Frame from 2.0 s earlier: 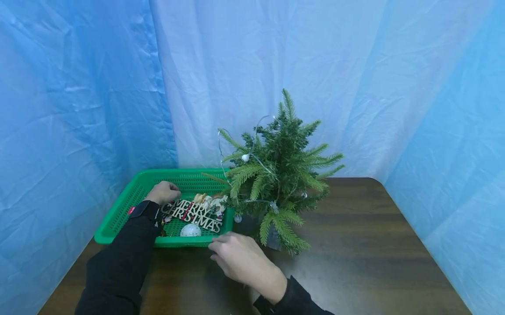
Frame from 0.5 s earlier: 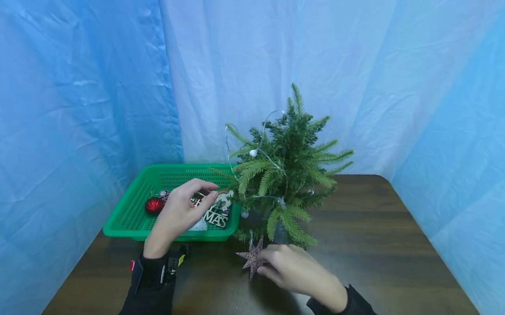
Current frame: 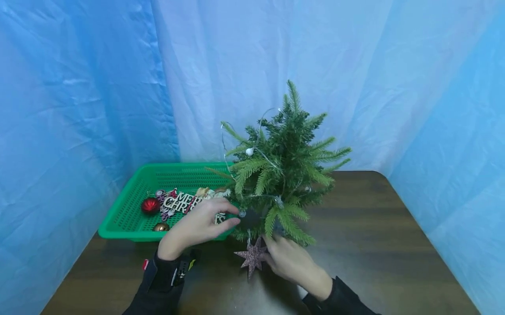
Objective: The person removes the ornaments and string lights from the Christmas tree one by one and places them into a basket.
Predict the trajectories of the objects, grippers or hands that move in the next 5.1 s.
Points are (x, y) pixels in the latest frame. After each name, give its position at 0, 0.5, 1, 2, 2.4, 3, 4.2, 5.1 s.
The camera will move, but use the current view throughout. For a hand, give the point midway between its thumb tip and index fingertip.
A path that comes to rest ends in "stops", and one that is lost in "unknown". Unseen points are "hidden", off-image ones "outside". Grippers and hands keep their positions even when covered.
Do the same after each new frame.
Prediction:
pink glitter star ornament: (252, 256) (252, 256) (250, 263) (241, 260) (242, 258) (242, 255) (230, 239) (230, 235)
left hand: (238, 217) (247, 229) (250, 232) (246, 227) (244, 225) (241, 224) (218, 215) (217, 216)
right hand: (259, 244) (258, 228) (258, 230) (254, 248) (254, 247) (254, 244) (250, 228) (251, 225)

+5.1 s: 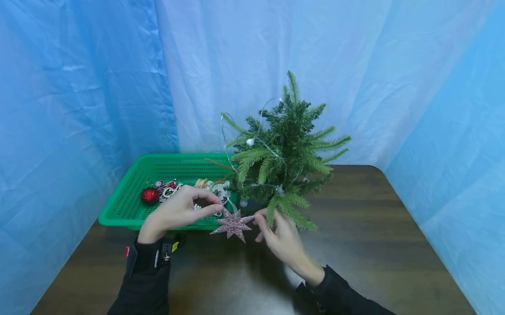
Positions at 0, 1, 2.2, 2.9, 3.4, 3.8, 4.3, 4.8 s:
pink glitter star ornament: (233, 225) (225, 215) (176, 164) (173, 194) (179, 203) (176, 206) stops
left hand: (219, 208) (215, 201) (174, 145) (182, 176) (179, 187) (173, 190) stops
right hand: (252, 216) (244, 222) (199, 232) stops

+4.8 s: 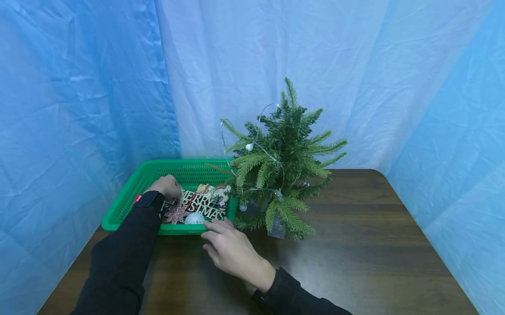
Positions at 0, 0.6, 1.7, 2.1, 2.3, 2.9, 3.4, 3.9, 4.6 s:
string lights with clear bulbs: (264, 154) (264, 154) (264, 154) (264, 154) (264, 154) (264, 154) (265, 155) (268, 156) (271, 162)
left hand: (174, 194) (191, 171) (218, 169) (230, 166) (234, 166) (236, 162) (239, 164) (243, 142) (253, 146)
right hand: (201, 239) (198, 238) (261, 205) (289, 185) (287, 185) (275, 188) (276, 188) (280, 186) (283, 183)

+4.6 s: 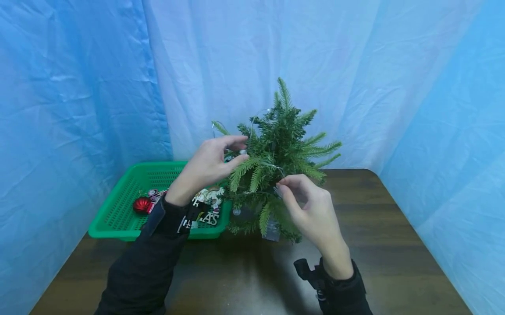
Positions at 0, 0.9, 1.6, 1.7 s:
string lights with clear bulbs: (264, 164) (271, 152) (282, 121) (287, 114)
left hand: (246, 148) (248, 145) (252, 125) (254, 120)
right hand: (277, 186) (289, 179) (319, 127) (321, 121)

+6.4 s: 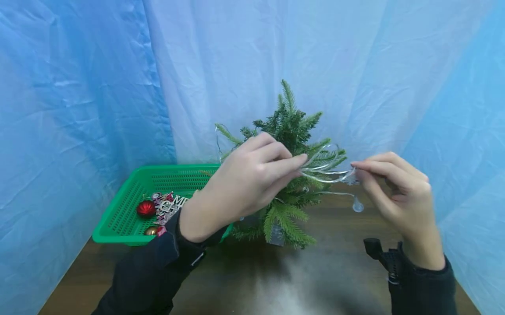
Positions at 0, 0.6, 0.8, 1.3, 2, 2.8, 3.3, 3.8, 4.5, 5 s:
string lights with clear bulbs: hidden (289, 203) (277, 204) (261, 208) (259, 204) (259, 204) (262, 202) (262, 203) (265, 211) (269, 209)

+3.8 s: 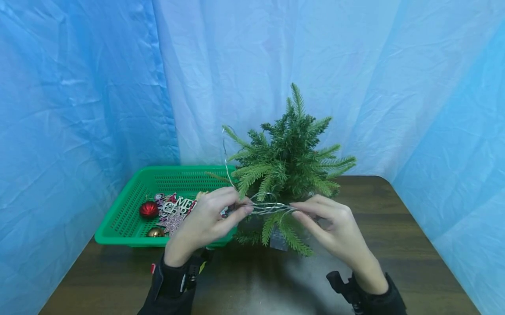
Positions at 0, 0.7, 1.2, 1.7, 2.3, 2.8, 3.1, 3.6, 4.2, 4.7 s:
string lights with clear bulbs: (268, 207) (271, 216) (275, 214) (275, 208) (244, 212) (213, 183) (207, 181) (207, 180) (211, 178) (203, 170)
left hand: (244, 213) (271, 221) (272, 217) (264, 212) (230, 207) (198, 182) (195, 174) (198, 180) (204, 175) (200, 167)
right hand: (291, 211) (282, 214) (279, 215) (282, 215) (282, 215) (282, 216) (282, 217) (282, 218) (283, 218) (308, 206)

